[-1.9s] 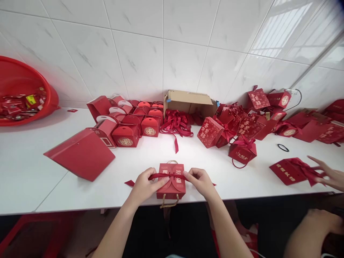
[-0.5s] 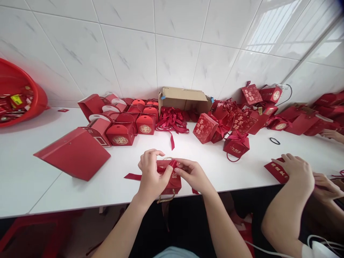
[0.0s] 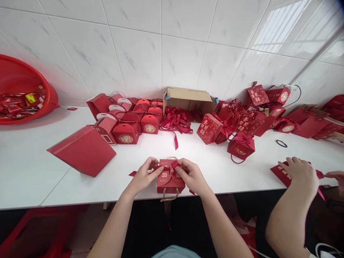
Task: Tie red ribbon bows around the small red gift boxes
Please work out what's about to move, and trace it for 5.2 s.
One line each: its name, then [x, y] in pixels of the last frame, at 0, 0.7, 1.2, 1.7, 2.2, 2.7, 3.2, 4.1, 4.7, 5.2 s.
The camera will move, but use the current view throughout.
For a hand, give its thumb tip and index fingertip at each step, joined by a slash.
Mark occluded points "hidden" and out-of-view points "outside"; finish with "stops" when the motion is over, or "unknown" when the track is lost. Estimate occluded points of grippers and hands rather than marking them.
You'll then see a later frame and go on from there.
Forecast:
red satin ribbon: [171, 168] [172, 165] [169, 163] [168, 163] [168, 166] [170, 165] [173, 165] [168, 178] [167, 177] [167, 182]
left hand: [163, 166]/[160, 166] [182, 149]/[183, 160] [168, 166]/[168, 164] [165, 171]/[164, 172] [162, 170]/[162, 172] [166, 169]/[165, 167] [167, 167]/[170, 169] [166, 170]/[167, 170] [164, 167]/[167, 168] [169, 175]/[167, 179]
right hand: [176, 167]/[172, 169] [172, 168]/[170, 173] [171, 166]/[171, 177] [171, 167]/[170, 165] [172, 169]/[168, 171] [172, 168]/[168, 172] [176, 170]/[170, 171] [178, 172]/[166, 171] [178, 178]/[164, 183] [175, 180]/[164, 184]

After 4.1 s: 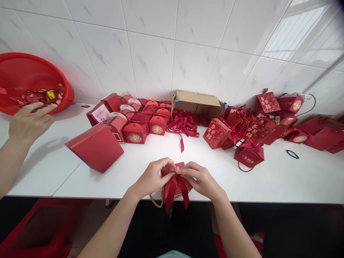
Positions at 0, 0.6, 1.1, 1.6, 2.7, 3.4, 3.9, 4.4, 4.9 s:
left hand: [174, 172]/[175, 171] [172, 168]/[174, 170] [176, 177]/[173, 181] [171, 176]/[171, 178] [179, 174]/[175, 177] [179, 175]/[178, 174] [178, 178]/[178, 177] [180, 175]/[178, 175] [179, 176]/[176, 178]
right hand: [186, 175]/[174, 172] [185, 181]/[171, 184] [182, 182]/[171, 185] [183, 182]/[172, 185] [187, 178]/[177, 178] [187, 173]/[186, 175] [192, 170]/[191, 174] [188, 171]/[191, 177] [190, 169]/[194, 178]

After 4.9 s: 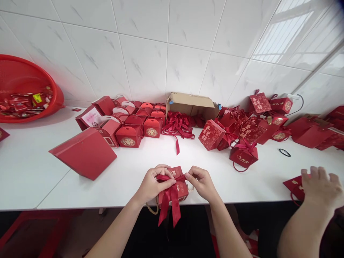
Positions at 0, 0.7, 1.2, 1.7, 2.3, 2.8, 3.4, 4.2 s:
left hand: [175, 181]/[171, 183] [176, 180]/[169, 184] [176, 181]/[172, 182] [175, 181]/[166, 188] [171, 184]/[164, 187] [176, 179]/[176, 175] [178, 176]/[177, 179] [177, 173]/[174, 177]
right hand: [186, 174]/[190, 182] [187, 175]/[192, 183] [188, 175]/[192, 184] [190, 174]/[194, 182] [190, 173]/[194, 182] [190, 174]/[195, 183] [190, 173]/[194, 181] [198, 177]/[193, 175]

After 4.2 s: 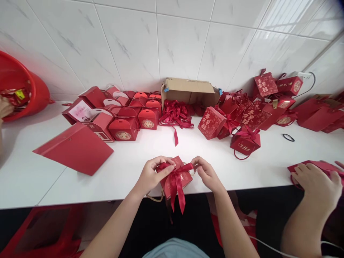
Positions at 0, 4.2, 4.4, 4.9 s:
small red gift box with rope handles: [176, 177] [222, 155] stops
red satin ribbon: [175, 173] [228, 145] [229, 147] [229, 147]
plain red folded gift box: [76, 148] [121, 165] [153, 171] [165, 178]
left hand: [173, 166]/[170, 170] [121, 171]/[113, 166] [143, 175]/[139, 167] [157, 180]/[155, 172]
right hand: [195, 168]/[191, 166] [220, 164]/[223, 159] [197, 167]/[200, 154] [181, 172]/[188, 149]

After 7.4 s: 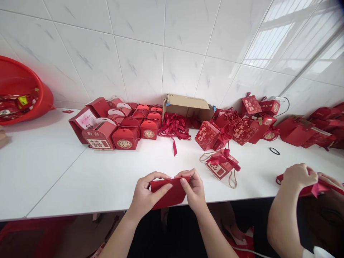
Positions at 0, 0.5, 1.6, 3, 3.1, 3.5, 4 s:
right hand: [182, 179]/[183, 180] [180, 181]/[181, 181] [180, 181]/[181, 181] [190, 178]/[185, 174] [203, 174]/[196, 171] [207, 175]/[210, 167] [205, 176]/[208, 168]

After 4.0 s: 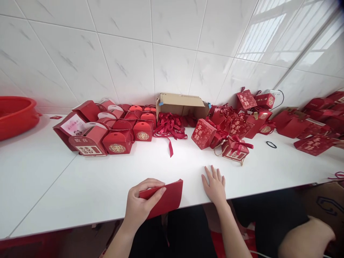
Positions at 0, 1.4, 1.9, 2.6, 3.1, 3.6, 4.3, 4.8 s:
plain red folded gift box: [163, 199] [176, 173] [176, 171] [196, 157] [195, 155] [196, 155] [197, 155] [191, 164]
plain red folded gift box: [88, 110] [88, 110] [114, 131] [172, 177] [182, 174] [183, 173] [181, 171] [173, 169]
red gift box with pink picture: [70, 128] [73, 129] [93, 145] [136, 181] [158, 161] [154, 159] [150, 178] [153, 169]
left hand: [163, 188]/[164, 188] [90, 105]/[67, 106] unknown
right hand: [203, 176]/[205, 167] [176, 180]/[181, 170] [176, 180]/[181, 171] [195, 170]/[204, 161] [195, 178]/[202, 164] [191, 179]/[202, 162] [189, 183]/[202, 164] [182, 189]/[194, 171]

